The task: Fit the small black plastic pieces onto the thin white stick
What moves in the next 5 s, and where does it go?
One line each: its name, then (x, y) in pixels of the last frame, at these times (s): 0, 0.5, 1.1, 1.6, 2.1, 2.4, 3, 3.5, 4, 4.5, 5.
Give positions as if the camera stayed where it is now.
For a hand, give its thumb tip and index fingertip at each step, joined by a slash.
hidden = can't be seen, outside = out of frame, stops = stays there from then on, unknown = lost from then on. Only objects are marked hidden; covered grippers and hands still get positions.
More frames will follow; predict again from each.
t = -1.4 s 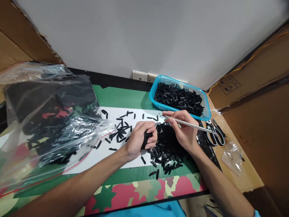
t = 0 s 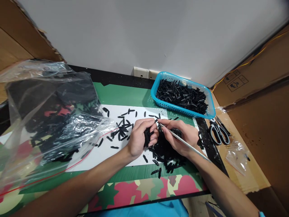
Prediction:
thin white stick: (185, 143) (181, 144) (177, 147) (162, 153) (176, 138) (162, 132) (166, 134) stops
handful of small black plastic pieces: (148, 136) (148, 137) (147, 129) (150, 133) (150, 132) (148, 132) (148, 138) (149, 136) (151, 139) (147, 138) (148, 136)
left hand: (156, 121)/(152, 131) (155, 120)/(151, 132) (159, 120)/(155, 135) (156, 117)/(150, 130) (158, 115)/(150, 126) (157, 115)/(149, 126) (158, 118)/(151, 131) (154, 114)/(153, 132) (158, 115)/(158, 131) (158, 117)/(153, 131) (158, 122)/(154, 135)
right hand: (163, 130)/(164, 131) (161, 130)/(163, 132) (161, 131)/(156, 129) (162, 125)/(156, 126) (167, 121)/(166, 116) (165, 117)/(162, 118) (171, 111)/(169, 112) (158, 128)/(156, 125) (156, 134)/(157, 136) (163, 124)/(163, 124) (162, 125)/(162, 126)

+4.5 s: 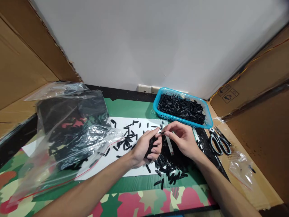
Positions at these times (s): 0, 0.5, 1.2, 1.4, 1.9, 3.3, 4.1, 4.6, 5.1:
left hand: (160, 126)/(156, 139) (161, 131)/(157, 143) (160, 130)/(155, 141) (158, 130)/(155, 141) (154, 125)/(156, 139) (159, 128)/(156, 139) (159, 128)/(157, 139) (159, 128)/(156, 139) (157, 130)/(159, 143)
right hand: (165, 133)/(166, 133) (165, 134)/(165, 134) (164, 133)/(163, 131) (167, 131)/(164, 131) (162, 130)/(158, 130) (161, 127)/(163, 133) (162, 128)/(161, 135) (162, 129)/(160, 129) (177, 112)/(173, 107)

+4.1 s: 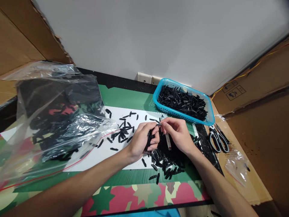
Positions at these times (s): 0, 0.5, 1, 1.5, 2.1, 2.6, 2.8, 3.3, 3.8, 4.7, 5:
small black plastic piece: hidden hidden hidden hidden (153, 128) (156, 125) (156, 124) (157, 124) (158, 124) (156, 126) (155, 127)
left hand: (158, 122)/(154, 133) (157, 122)/(154, 133) (155, 124)/(156, 138) (153, 120)/(158, 133) (154, 116)/(157, 133) (156, 121)/(156, 136) (155, 123)/(155, 136) (155, 122)/(153, 135) (156, 122)/(153, 134) (156, 119)/(157, 129) (155, 120)/(157, 131)
right hand: (161, 122)/(159, 129) (161, 123)/(159, 123) (178, 106)/(175, 100) (154, 128)/(152, 128) (158, 127)/(156, 130) (161, 122)/(160, 123) (160, 123)/(160, 124) (161, 124)/(160, 124) (160, 126)/(159, 123) (156, 133)/(151, 132) (160, 127)/(156, 129)

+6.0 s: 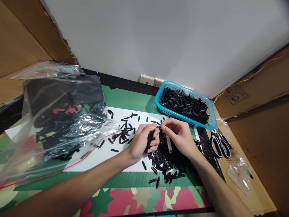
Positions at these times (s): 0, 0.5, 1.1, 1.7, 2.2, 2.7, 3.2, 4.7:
thin white stick: (168, 141) (165, 139) (209, 123) (191, 129) (183, 147) (183, 151) (183, 160) (182, 147)
left hand: (158, 124)/(155, 136) (158, 124)/(154, 135) (159, 123)/(154, 135) (162, 123)/(154, 135) (159, 122)/(151, 134) (160, 123)/(151, 133) (159, 124)/(151, 134) (155, 123)/(148, 132)
right hand: (161, 126)/(161, 129) (171, 129)/(162, 130) (184, 123)/(190, 123) (171, 130)/(177, 129) (165, 134)/(165, 135) (166, 135)/(165, 138) (166, 136)/(163, 142) (163, 136)/(168, 139)

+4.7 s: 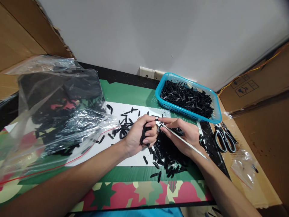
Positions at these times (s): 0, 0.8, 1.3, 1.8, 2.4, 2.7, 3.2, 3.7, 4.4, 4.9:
thin white stick: (184, 142) (181, 149) (177, 154) (178, 138) (171, 142) stops
handful of small black plastic pieces: (145, 133) (145, 133) (146, 133) (145, 134) (146, 135) (147, 136) (146, 140) (149, 145) (158, 139) (153, 138)
small black plastic piece: (157, 119) (158, 121) (158, 121) (159, 121) (160, 123) (161, 124) hidden hidden hidden hidden
left hand: (156, 117)/(148, 127) (156, 118)/(148, 127) (156, 118)/(149, 127) (158, 120)/(147, 129) (157, 122)/(148, 130) (158, 123)/(149, 130) (161, 123)/(151, 132) (170, 134)/(156, 138) (170, 145)/(164, 141) (171, 134)/(158, 138)
right hand: (163, 131)/(168, 134) (164, 130)/(164, 136) (162, 130)/(160, 136) (170, 122)/(167, 125) (165, 125)/(160, 120) (165, 125)/(162, 125) (180, 124)/(178, 126) (181, 113)/(178, 106) (160, 133)/(158, 136) (169, 121)/(168, 124)

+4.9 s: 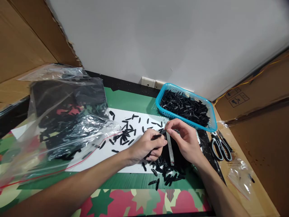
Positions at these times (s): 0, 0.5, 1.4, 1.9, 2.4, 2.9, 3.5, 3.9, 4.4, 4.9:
handful of small black plastic pieces: (153, 144) (150, 148) (150, 144) (150, 142) (150, 141) (149, 142) (150, 141) (147, 145) (147, 141) (147, 141)
left hand: (171, 141)/(158, 145) (166, 135)/(154, 144) (161, 130)/(153, 141) (161, 127)/(154, 139) (160, 127)/(154, 139) (160, 127)/(153, 140) (161, 126)/(153, 140) (159, 121)/(151, 143) (160, 124)/(150, 141) (157, 128)/(149, 139)
right hand: (169, 129)/(168, 132) (167, 129)/(167, 133) (165, 132)/(163, 132) (165, 131)/(162, 131) (163, 133)/(163, 130) (163, 133)/(163, 131) (173, 128)/(172, 132) (169, 122)/(165, 116) (164, 129)/(161, 128) (163, 130)/(161, 130)

